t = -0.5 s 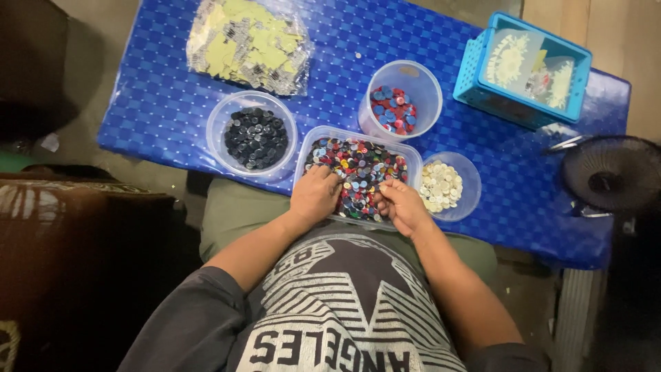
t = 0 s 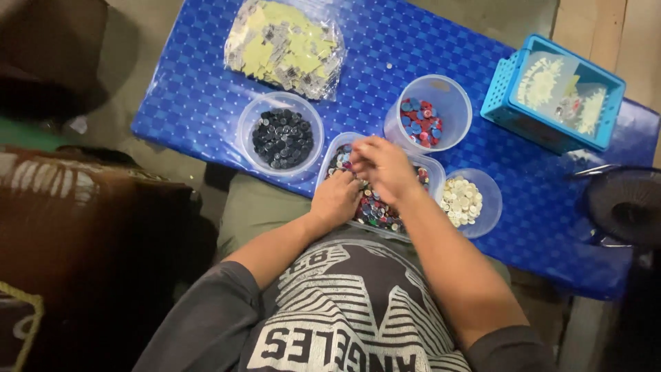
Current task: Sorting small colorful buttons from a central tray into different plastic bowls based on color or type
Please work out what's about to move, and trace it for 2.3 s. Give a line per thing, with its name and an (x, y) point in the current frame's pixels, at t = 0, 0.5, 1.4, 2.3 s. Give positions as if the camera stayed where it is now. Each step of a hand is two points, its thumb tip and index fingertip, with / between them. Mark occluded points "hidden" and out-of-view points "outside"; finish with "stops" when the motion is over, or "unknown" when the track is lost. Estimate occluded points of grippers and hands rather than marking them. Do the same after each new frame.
bunch of red buttons: (349, 164) (411, 181) hidden hidden
right hand: (359, 145)/(356, 144) (444, 171)/(408, 170) (394, 200)/(392, 191) (411, 193)/(406, 188)

